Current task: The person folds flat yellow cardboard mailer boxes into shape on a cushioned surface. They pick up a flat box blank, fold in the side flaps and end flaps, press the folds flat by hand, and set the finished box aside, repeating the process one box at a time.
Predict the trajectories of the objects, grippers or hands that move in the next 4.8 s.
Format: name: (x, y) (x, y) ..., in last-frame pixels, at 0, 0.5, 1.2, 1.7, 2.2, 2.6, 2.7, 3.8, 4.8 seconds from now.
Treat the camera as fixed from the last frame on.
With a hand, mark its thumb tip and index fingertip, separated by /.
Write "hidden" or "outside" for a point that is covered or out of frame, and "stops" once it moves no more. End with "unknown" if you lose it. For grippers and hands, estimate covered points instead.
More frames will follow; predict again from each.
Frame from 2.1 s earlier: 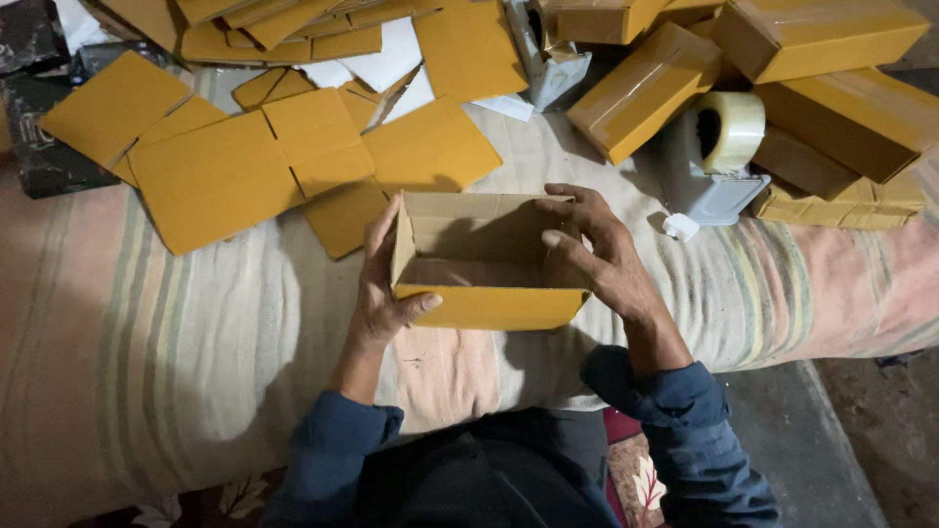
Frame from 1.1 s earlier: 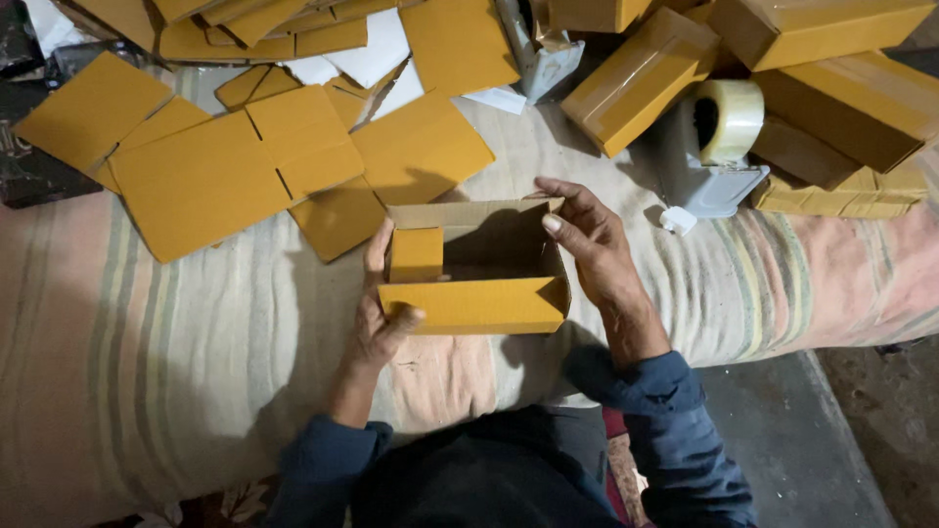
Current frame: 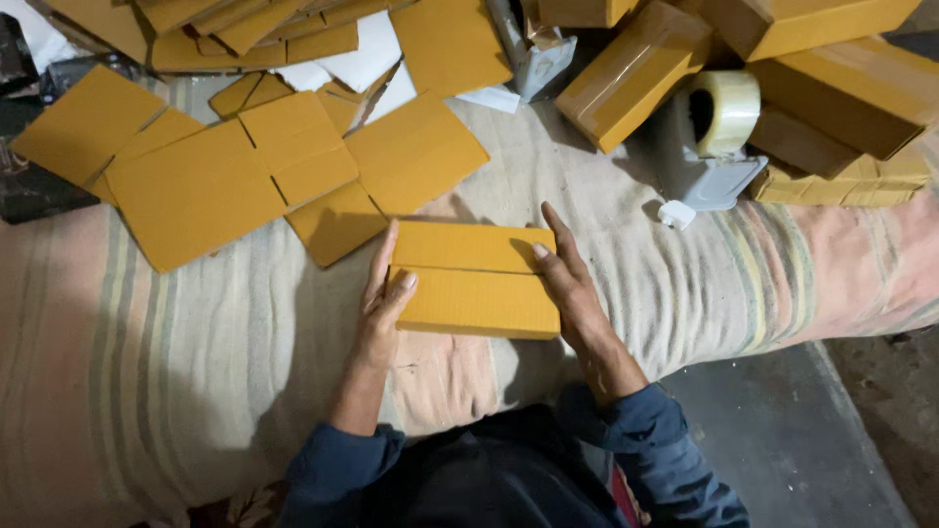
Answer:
left hand: (407, 276)/(394, 226) (383, 264)/(385, 228) (398, 276)/(387, 231) (480, 248)/(468, 204) (485, 239)/(470, 207) (443, 231)/(427, 228) (425, 228)/(414, 230) (418, 243)/(409, 214) (436, 244)/(423, 209)
right hand: (541, 250)/(539, 213) (500, 235)/(514, 195) (494, 239)/(516, 190) (508, 243)/(520, 201) (508, 240)/(518, 202) (508, 239)/(516, 211) (507, 239)/(516, 212) (432, 231)/(435, 219) (481, 333)/(493, 222)

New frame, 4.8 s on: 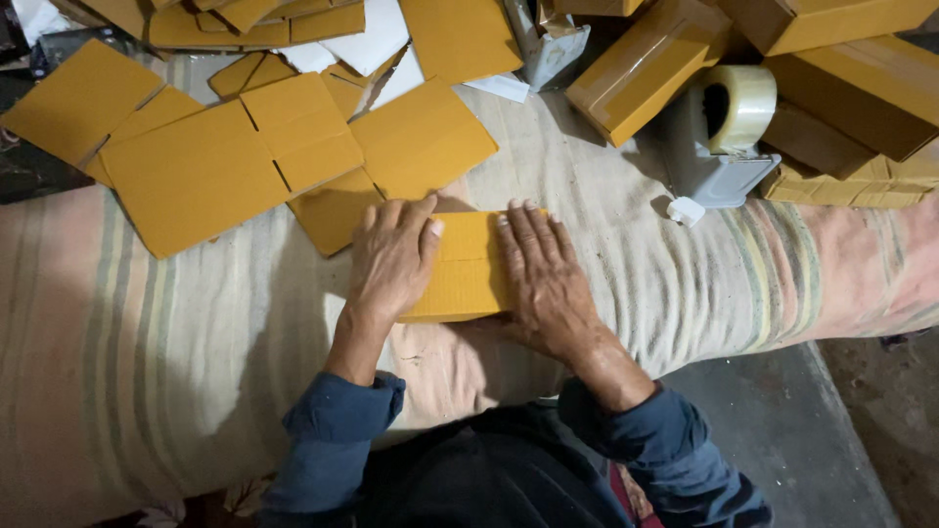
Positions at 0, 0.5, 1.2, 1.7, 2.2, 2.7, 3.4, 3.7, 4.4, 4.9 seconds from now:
left hand: (442, 235)/(429, 200) (473, 329)/(467, 226) (470, 326)/(456, 231) (480, 313)/(472, 228) (447, 325)/(403, 232) (477, 312)/(457, 236) (446, 318)/(429, 246) (444, 294)/(441, 233) (452, 296)/(452, 223) (461, 244)/(438, 202)
right hand: (485, 327)/(501, 214) (481, 313)/(505, 216) (505, 299)/(510, 221) (506, 311)/(510, 222) (510, 313)/(509, 222) (505, 319)/(514, 224) (488, 280)/(479, 217) (487, 294)/(496, 218) (475, 287)/(478, 219) (472, 249)/(478, 201)

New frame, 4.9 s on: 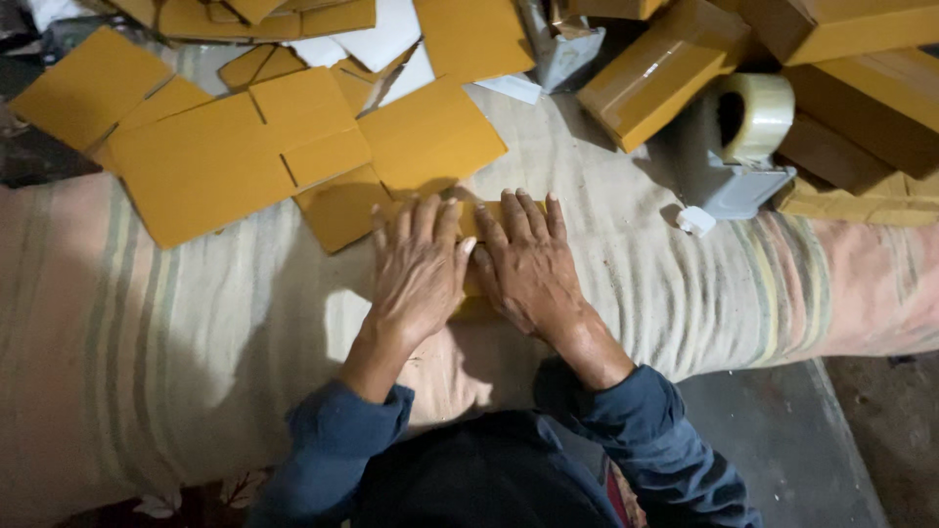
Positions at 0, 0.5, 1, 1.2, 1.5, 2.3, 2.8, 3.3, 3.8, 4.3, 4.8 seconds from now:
yellow cardboard mailer box: (469, 260) (463, 265) (467, 283) (476, 270) (489, 245) (501, 248) (497, 253) (501, 260) (495, 262) stops
left hand: (466, 246)/(445, 202) (451, 244)/(396, 197) (417, 287)/(398, 235) (428, 307)/(385, 213) (443, 331)/(413, 238) (479, 288)/(468, 254) (479, 263)/(428, 197) (391, 268)/(408, 211) (425, 269)/(434, 223) (542, 226)/(532, 205) (454, 223)/(446, 199)
right hand: (477, 252)/(485, 203) (496, 243)/(518, 196) (528, 290)/(544, 239) (536, 306)/(570, 206) (537, 311)/(556, 250) (552, 260)/(564, 201) (535, 252)/(566, 203) (425, 270)/(447, 215) (502, 238)/(530, 197) (546, 235)/(564, 206) (548, 234)/(556, 206)

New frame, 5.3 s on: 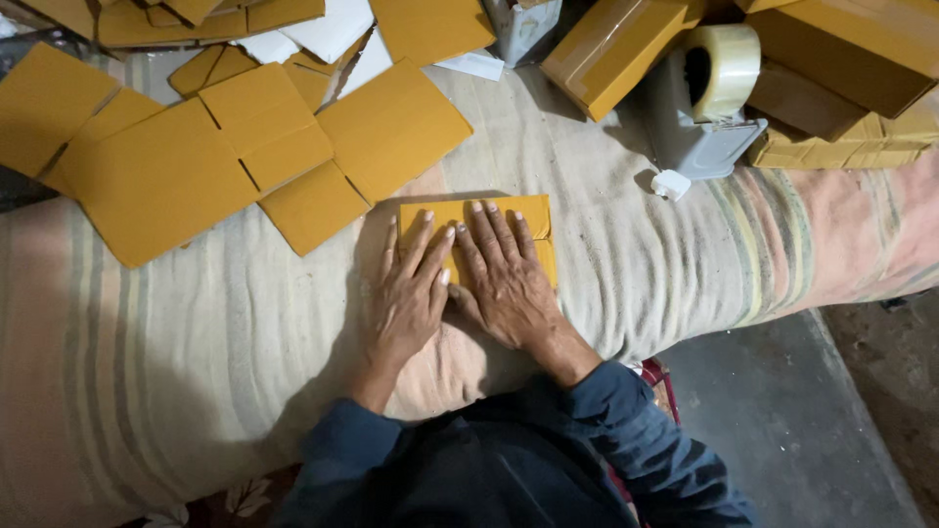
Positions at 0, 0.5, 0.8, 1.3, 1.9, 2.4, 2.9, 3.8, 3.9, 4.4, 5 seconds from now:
left hand: (445, 273)/(450, 226) (450, 304)/(435, 226) (461, 301)/(444, 220) (459, 303)/(438, 224) (477, 242)/(456, 197) (454, 210)/(447, 199) (455, 206)/(446, 202) (458, 212)/(451, 195) (460, 217)/(457, 199) (460, 205)/(460, 198) (468, 202)/(465, 189)
right hand: (450, 290)/(465, 220) (484, 301)/(483, 208) (479, 300)/(499, 203) (490, 300)/(515, 205) (493, 265)/(518, 208) (472, 211)/(476, 197) (501, 194)/(513, 200) (501, 200)/(509, 199) (480, 197)/(487, 194) stops

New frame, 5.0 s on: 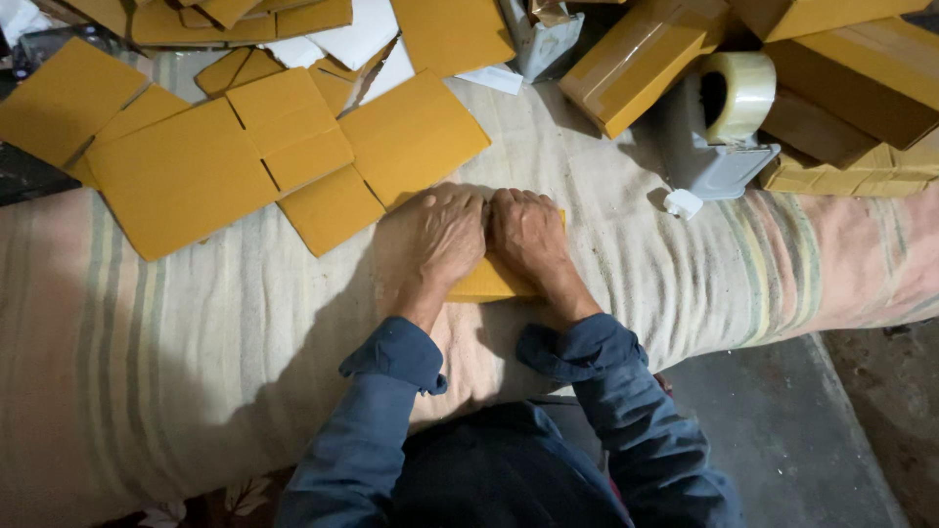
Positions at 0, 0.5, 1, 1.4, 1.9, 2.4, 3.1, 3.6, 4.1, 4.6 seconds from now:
left hand: (481, 212)/(478, 199) (483, 217)/(479, 208) (477, 213)/(470, 204) (488, 251)/(475, 193) (474, 309)/(468, 220) (474, 310)/(479, 230) (475, 309)/(470, 229) (444, 237)/(433, 206) (409, 242)/(412, 218) (446, 244)/(436, 212)
right hand: (492, 206)/(502, 209) (491, 209)/(503, 208) (483, 211)/(494, 207) (492, 245)/(513, 196) (498, 313)/(508, 212) (490, 298)/(498, 219) (507, 286)/(509, 214) (477, 245)/(508, 199) (446, 241)/(466, 192) (551, 269)/(577, 229)

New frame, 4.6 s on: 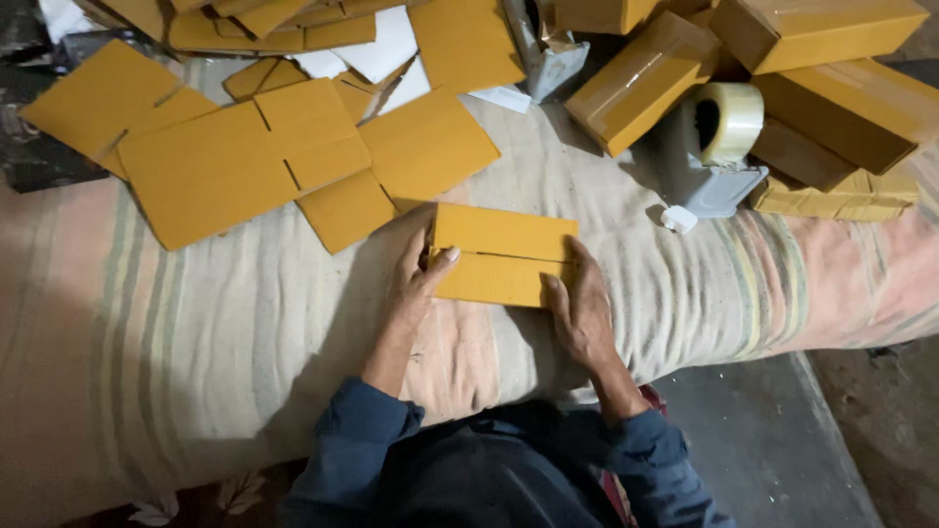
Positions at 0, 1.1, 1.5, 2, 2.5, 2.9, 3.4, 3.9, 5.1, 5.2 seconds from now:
yellow cardboard mailer box: (242, 163) (246, 154) (288, 164) (510, 238) (480, 277) (493, 269) (496, 244) (498, 251) (496, 262) (498, 261)
left hand: (452, 249)/(443, 220) (222, 172)/(268, 173) (279, 210)/(294, 212) (354, 294)/(375, 268) (355, 262)/(379, 238) (437, 309)/(390, 224) (461, 299)/(394, 222) (462, 282)/(463, 263) (417, 275)/(431, 224) (396, 281)/(423, 222)
right hand: (552, 278)/(577, 241) (315, 504)/(250, 456) (485, 323)/(485, 279) (596, 269)/(595, 253) (586, 260)/(552, 225) (605, 280)/(620, 225) (546, 284)/(584, 190) (540, 284)/(568, 218) (466, 271)/(500, 216) (424, 278)/(452, 218)

